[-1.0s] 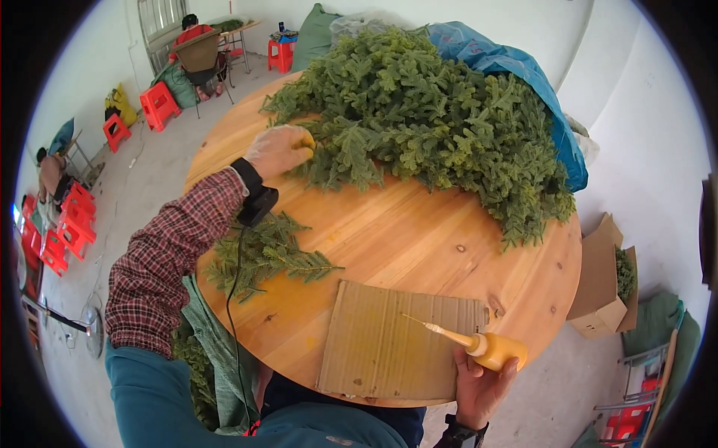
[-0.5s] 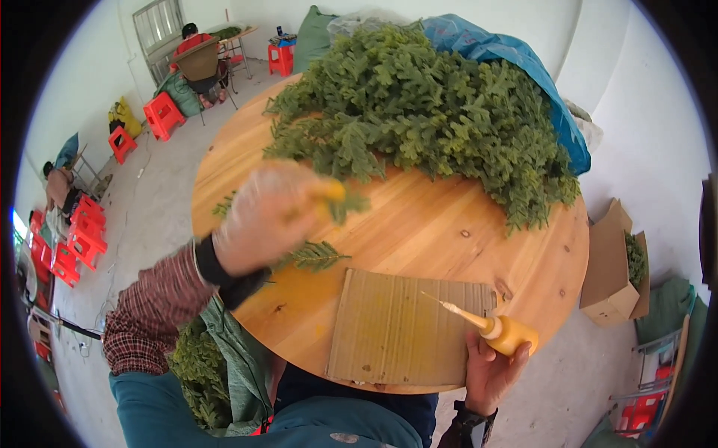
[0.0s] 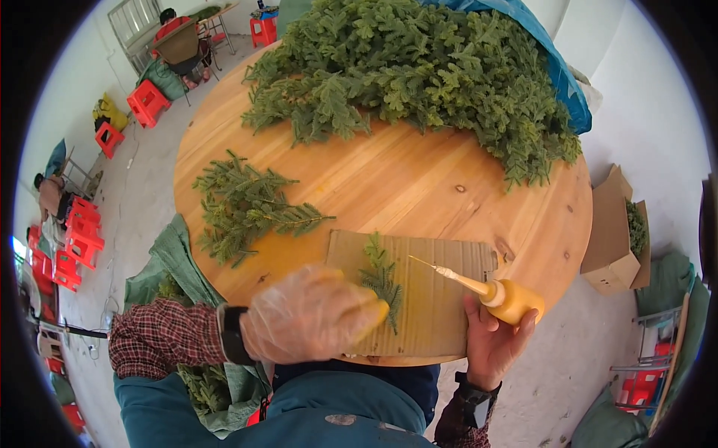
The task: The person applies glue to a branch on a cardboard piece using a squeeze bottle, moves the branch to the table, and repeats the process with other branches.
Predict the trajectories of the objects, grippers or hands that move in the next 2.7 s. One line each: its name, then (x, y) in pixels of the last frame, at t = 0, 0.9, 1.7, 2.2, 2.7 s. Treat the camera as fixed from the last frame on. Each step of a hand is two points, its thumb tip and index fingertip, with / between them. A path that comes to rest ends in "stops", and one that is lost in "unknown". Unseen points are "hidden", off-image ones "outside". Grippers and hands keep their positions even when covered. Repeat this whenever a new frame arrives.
yellow glue squeeze bottle: (510, 301) (438, 278) (438, 280) (438, 281) (488, 340)
small green pine branch: (381, 280) (380, 298) (378, 295) (380, 294) (384, 289)
left hand: (354, 325)/(381, 308) (358, 318)/(378, 291) (358, 290)/(365, 260) (344, 305)/(377, 281) (343, 306)/(375, 284)
right hand: (538, 313)/(515, 288) (479, 284)/(442, 261) (477, 288)/(446, 263) (476, 289)/(446, 264) (495, 366)/(498, 318)

